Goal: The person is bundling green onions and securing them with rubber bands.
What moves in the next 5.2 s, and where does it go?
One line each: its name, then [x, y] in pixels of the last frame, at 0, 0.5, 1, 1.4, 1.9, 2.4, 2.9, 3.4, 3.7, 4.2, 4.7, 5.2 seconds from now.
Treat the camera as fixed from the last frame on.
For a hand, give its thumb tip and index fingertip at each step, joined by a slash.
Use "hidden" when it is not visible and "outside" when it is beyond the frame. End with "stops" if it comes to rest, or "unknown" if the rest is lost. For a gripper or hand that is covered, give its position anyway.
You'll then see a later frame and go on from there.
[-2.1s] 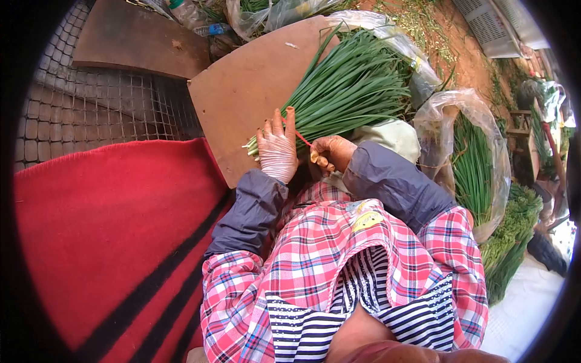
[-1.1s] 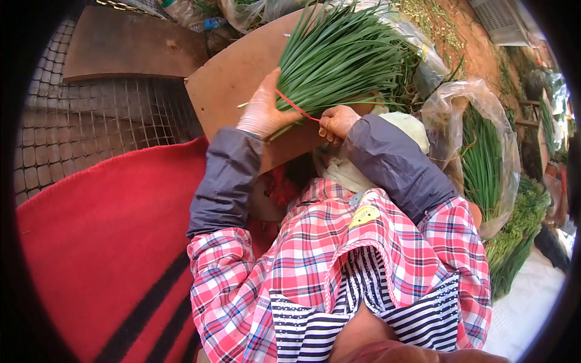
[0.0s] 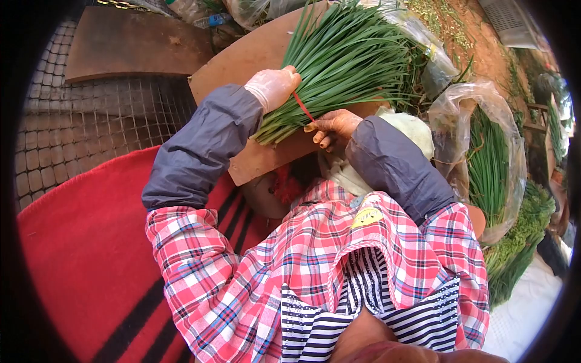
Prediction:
bunch of green onions: [331, 73] [335, 71] [355, 46] [333, 72] [339, 78] [336, 81] [335, 80] [335, 75] [342, 71] [366, 63] stops
red rubber band: [302, 106] [313, 113] [309, 119] [309, 119] [305, 117] [307, 120] [305, 122] [303, 115] [313, 117] [332, 112] [336, 107] [328, 109]
left hand: [288, 87]/[287, 85] [309, 127]/[292, 73] [307, 119]/[289, 85] [298, 117]/[286, 83] [293, 108]/[295, 76] [294, 103]/[295, 78] [292, 103]/[293, 78] [296, 111]/[292, 77] [305, 125]/[314, 100] [322, 120]/[326, 114] stops
right hand: [312, 124]/[309, 131] [325, 125]/[323, 133] [277, 35]/[275, 43] [316, 112]/[313, 137] [309, 134]/[305, 139] [307, 132]/[306, 137] [309, 137]/[312, 147] [308, 120]/[311, 132] [318, 123]/[319, 134] [339, 119]/[335, 122] [342, 94]/[340, 105] [331, 113]/[334, 114]

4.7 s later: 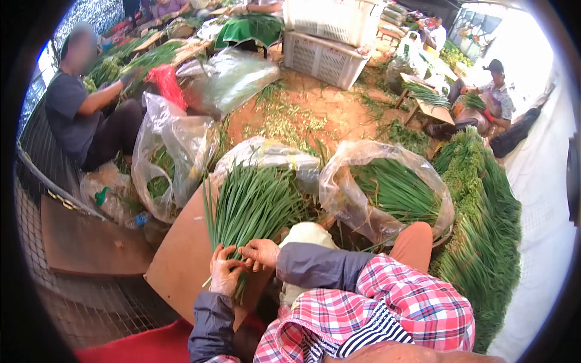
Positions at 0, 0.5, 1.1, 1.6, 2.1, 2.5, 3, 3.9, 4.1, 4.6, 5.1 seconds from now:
bunch of green onions: [245, 218] [243, 219] [244, 218] [244, 217] [240, 227] [241, 222] [239, 221] [239, 228] stops
right hand: [238, 250]/[245, 256] [243, 264]/[247, 263] [237, 261]/[237, 263] [242, 258]/[244, 262] [242, 266]/[252, 274] [249, 268]/[250, 270] [249, 251]/[252, 262] [247, 267]/[252, 275] stops

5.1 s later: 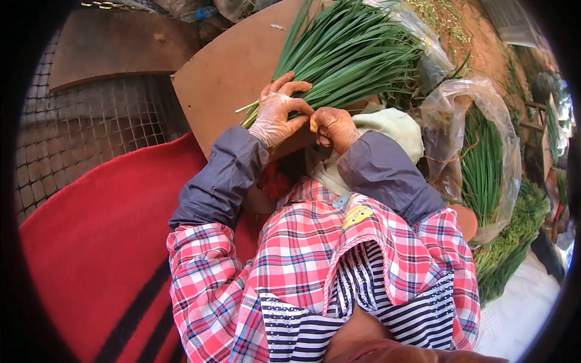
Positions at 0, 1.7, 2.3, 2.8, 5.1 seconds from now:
bunch of green onions: [334, 65] [352, 61] [356, 64] [355, 65] [369, 61]
left hand: [303, 119]/[307, 115] [311, 115]/[311, 113] [310, 117]/[309, 114] [310, 121]/[312, 120] [329, 122]/[315, 112]
right hand: [317, 113]/[315, 126] [318, 126]/[314, 123] [317, 111]/[326, 136] [309, 132]/[306, 138] [307, 116]/[307, 120]

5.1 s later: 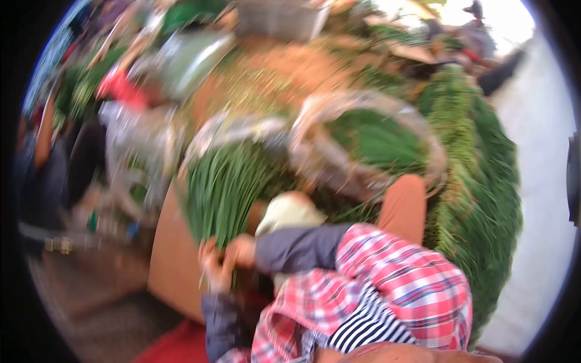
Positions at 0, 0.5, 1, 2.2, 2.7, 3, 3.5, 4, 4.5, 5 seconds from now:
bunch of green onions: [223, 200] [214, 222] [210, 218] [207, 219] [221, 211] [219, 207] [224, 205] [225, 220] stops
red rubber band: hidden [217, 253] [213, 251] [210, 251] [231, 257] [229, 256] [198, 259] [214, 254] [216, 258] [214, 262]
left hand: [234, 255]/[225, 256] [193, 261]/[191, 245] [198, 253]/[198, 241] [214, 259]/[184, 241] [242, 263]/[207, 248] [246, 267]/[205, 249] [204, 269]/[180, 250] [176, 287]/[166, 277] [200, 270]/[192, 258] [204, 261]/[206, 249]
right hand: [227, 260]/[230, 261] [250, 260]/[255, 251] [231, 258]/[236, 239] [226, 241]/[223, 240] [236, 261]/[241, 269] [234, 258]/[236, 267] [219, 273]/[216, 271] [229, 258]/[240, 266] [241, 271]/[250, 271] [227, 271]/[230, 259]

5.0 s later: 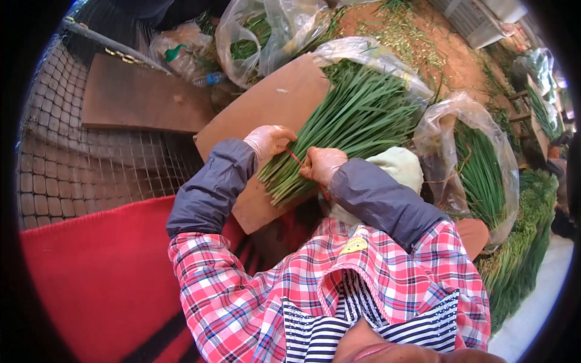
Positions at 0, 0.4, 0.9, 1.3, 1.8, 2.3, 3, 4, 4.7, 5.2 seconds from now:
bunch of green onions: [340, 129] [344, 127] [340, 129] [340, 132] [335, 128] [333, 125] [329, 118] [320, 106] [319, 120] [320, 122]
red rubber band: [294, 156] [303, 159] [309, 169] [313, 178] [312, 184] [305, 174] [295, 162] [266, 137] [283, 154] [284, 160]
left hand: [283, 148]/[295, 139] [285, 149]/[292, 144] [288, 146]/[293, 141] [311, 189]/[301, 143] [305, 176]/[295, 142] [304, 174]/[280, 131] [299, 162]/[277, 137] [270, 156]/[255, 112] [274, 145]/[268, 125] [282, 145]/[271, 126]
right hand: [303, 174]/[313, 165] [307, 175]/[314, 163] [314, 161]/[314, 161] [322, 185]/[328, 194] [308, 183]/[309, 189] [309, 183]/[309, 188] [295, 167]/[295, 173] [271, 155]/[273, 161] [281, 167]/[287, 167] [272, 154]/[271, 143]

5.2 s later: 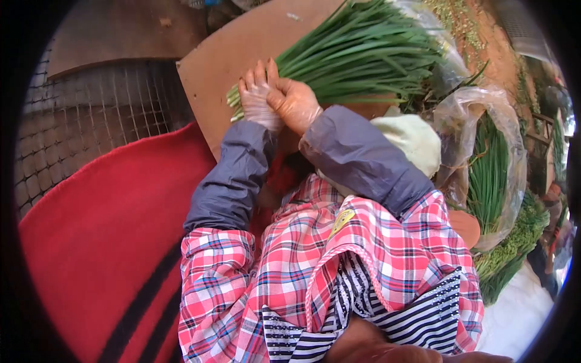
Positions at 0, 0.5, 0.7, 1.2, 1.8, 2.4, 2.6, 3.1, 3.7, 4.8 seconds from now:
bunch of green onions: [334, 65] [340, 62] [341, 60] [346, 56] [348, 60] [357, 63] [382, 59] [362, 59] [341, 58] [333, 58]
red rubber band: [279, 105] [280, 112] [287, 109] [285, 105] [284, 108] [287, 131] [299, 100] [269, 70] [267, 75] [266, 75]
left hand: [280, 85]/[270, 60] [287, 107]/[267, 62] [293, 106]/[274, 60] [291, 107]/[272, 59] [291, 108]/[271, 63] [297, 116]/[279, 64] [311, 113]/[301, 42] [351, 87]/[358, 65] stops
right hand: [264, 97]/[266, 82] [440, 56]/[436, 41] [426, 60]/[421, 50] [438, 66]/[435, 69] [455, 75]/[455, 78] [405, 46]/[404, 41] [412, 61]/[414, 60] [433, 59]/[426, 59] [381, 52]/[387, 36] [366, 44]/[371, 36]

